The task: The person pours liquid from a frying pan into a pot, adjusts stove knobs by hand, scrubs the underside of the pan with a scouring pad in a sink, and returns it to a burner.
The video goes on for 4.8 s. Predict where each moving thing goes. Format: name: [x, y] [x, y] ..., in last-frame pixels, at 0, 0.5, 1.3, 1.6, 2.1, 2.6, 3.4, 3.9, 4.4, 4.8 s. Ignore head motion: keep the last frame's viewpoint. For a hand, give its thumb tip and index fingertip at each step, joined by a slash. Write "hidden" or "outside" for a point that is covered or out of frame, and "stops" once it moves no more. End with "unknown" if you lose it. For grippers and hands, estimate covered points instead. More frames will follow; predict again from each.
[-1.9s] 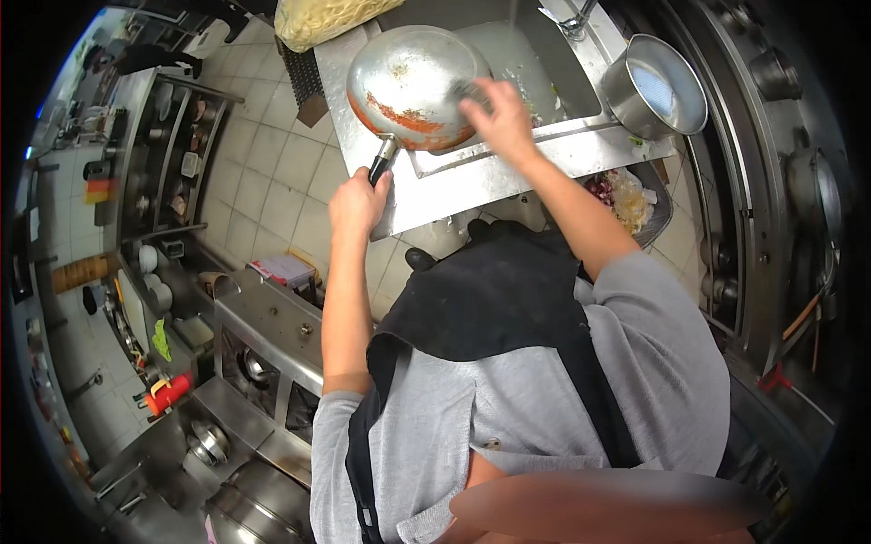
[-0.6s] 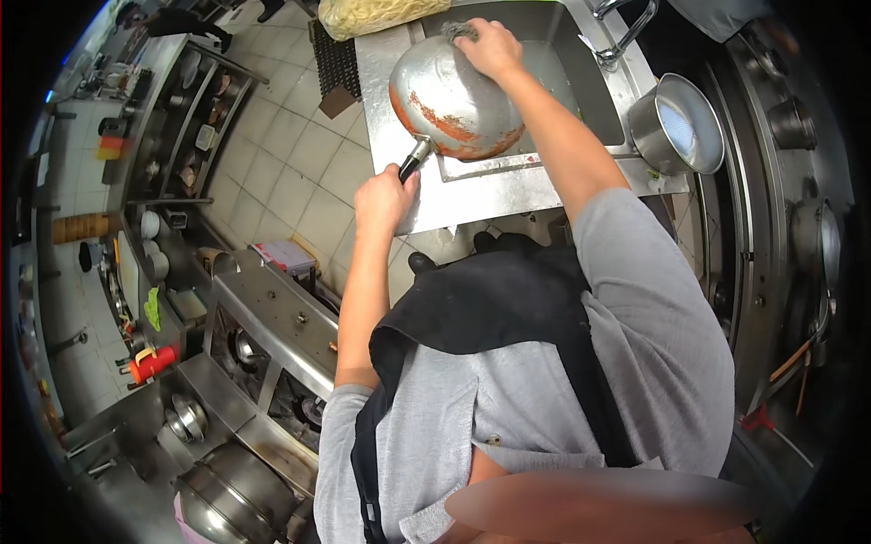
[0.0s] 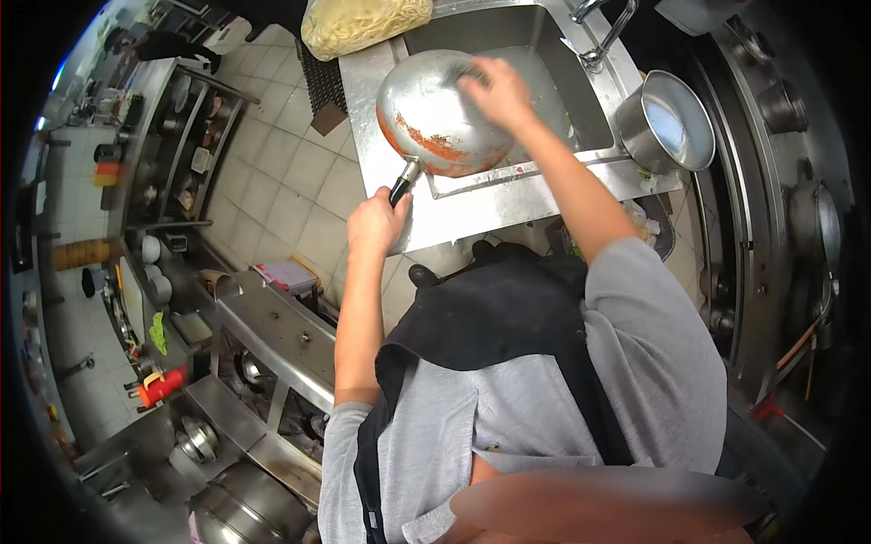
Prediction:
steel wool scouring pad: [471, 76] [488, 70] [475, 123] [447, 54] [444, 33] [402, 109] [435, 79] [430, 129] [462, 121] [488, 116]
right hand: [467, 84]/[475, 66] [490, 77]/[502, 66] [480, 125]/[491, 103] [456, 62]/[467, 48] [431, 44]/[437, 32] [410, 109]/[399, 93] [439, 78]/[441, 62] [437, 122]/[434, 103] [436, 106]/[445, 79] [444, 102]/[453, 79]

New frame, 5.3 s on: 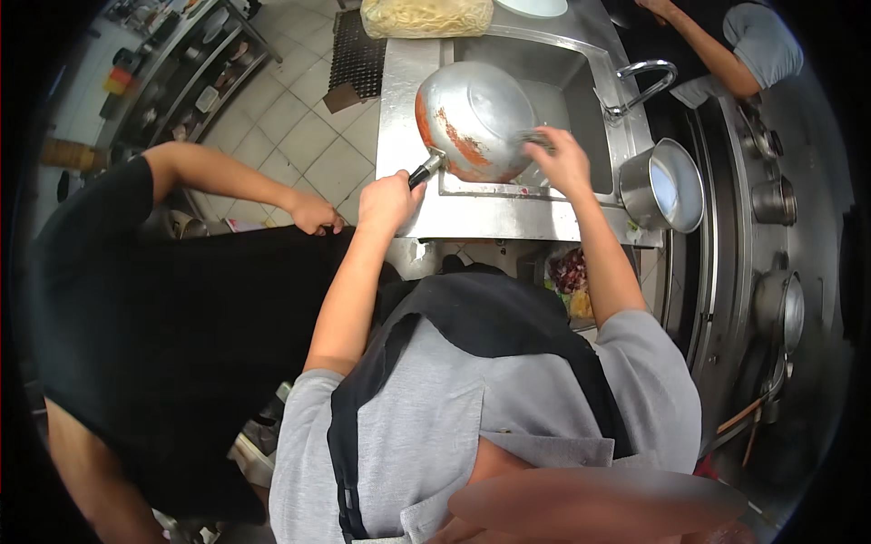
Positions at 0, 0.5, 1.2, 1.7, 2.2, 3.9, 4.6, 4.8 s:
frying pan with worn orange underside: [474, 122] [475, 125] [463, 104] [445, 101] [442, 110] [449, 98] [456, 112] [470, 125]
steel wool scouring pad: [536, 139] [680, 167] [666, 158] [486, 42] [448, 68] [502, 89] [507, 88] [529, 81]
left hand: [421, 188]/[401, 190] [418, 187]/[396, 187] [400, 188]/[385, 188] [385, 204]/[371, 200] [389, 212]/[373, 209] [436, 201]/[430, 210] [430, 220]/[420, 230] [431, 227]/[420, 236]
right hand: [531, 141]/[543, 126] [670, 165]/[684, 166] [663, 167]/[665, 148] [494, 56]/[507, 30] [464, 64]/[472, 39] [493, 95]/[508, 79] [508, 92]/[520, 79] [511, 88]/[520, 76]

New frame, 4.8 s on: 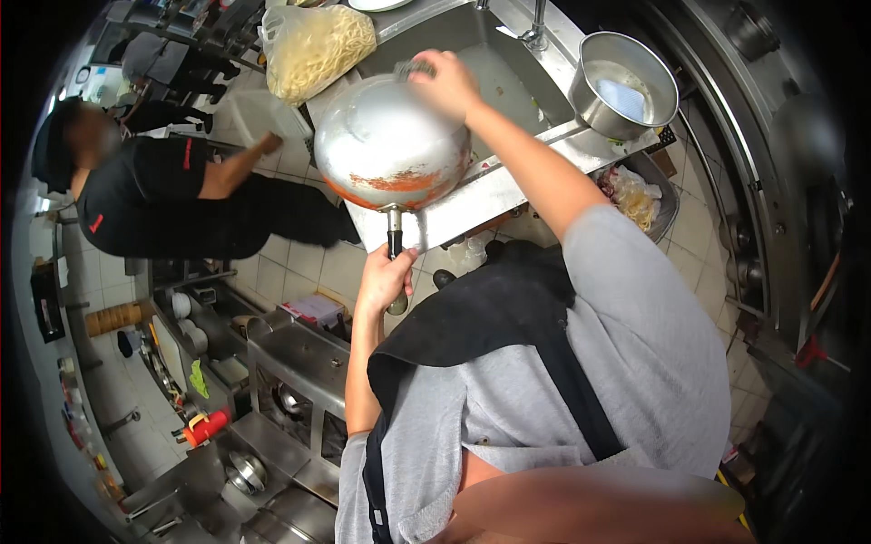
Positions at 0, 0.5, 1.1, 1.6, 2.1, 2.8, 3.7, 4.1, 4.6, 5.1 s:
frying pan with worn orange underside: [392, 144] [381, 147] [413, 115] [451, 105] [440, 93] [446, 106] [404, 92] [348, 117] [312, 184] [360, 365]
steel wool scouring pad: [415, 71] [475, 38] [520, 83] [538, 123] [453, 107] [534, 123] [512, 60] [498, 48] [516, 119] [507, 117]
left hand: [411, 251]/[407, 262] [404, 252]/[402, 263] [413, 213]/[407, 223] [410, 196]/[397, 196] [417, 183]/[404, 184] [409, 193]/[395, 193] [392, 198]/[379, 208] [372, 226]/[363, 239] [374, 273]/[372, 289] [456, 389]/[459, 399]
right hand: [404, 89]/[405, 72] [480, 49]/[481, 33] [525, 102]/[522, 95] [544, 134]/[542, 106] [451, 102]/[469, 78] [526, 130]/[539, 111] [501, 61]/[515, 54] [507, 37]/[501, 36] [511, 121]/[511, 99] [505, 127]/[502, 96]

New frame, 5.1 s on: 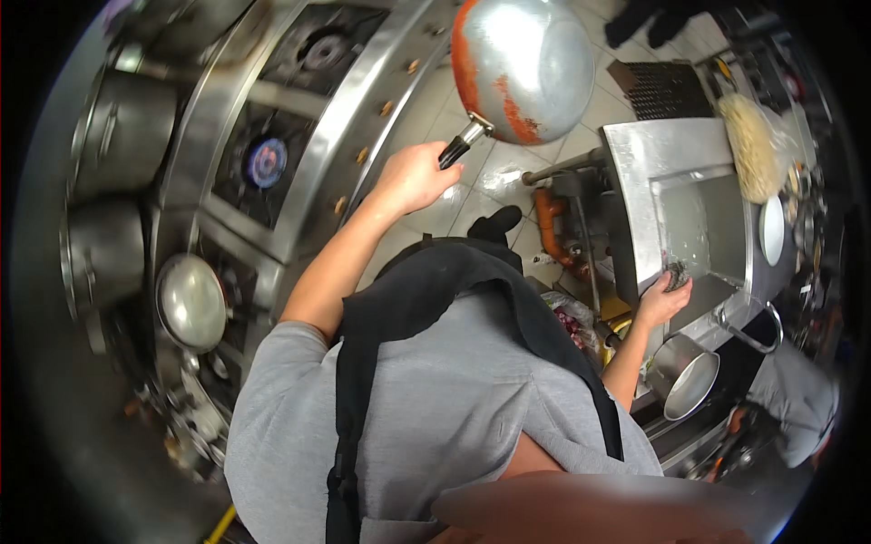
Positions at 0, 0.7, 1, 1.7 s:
frying pan with worn orange underside: [523, 68] [380, 178] [234, 226] [190, 306]
steel wool scouring pad: [675, 276] [686, 258] stops
left hand: [458, 169]/[438, 171] [364, 285]/[357, 283] [281, 308]/[278, 314] [244, 301]/[245, 314]
right hand: [668, 272]/[691, 278] [677, 254]/[699, 262] stops

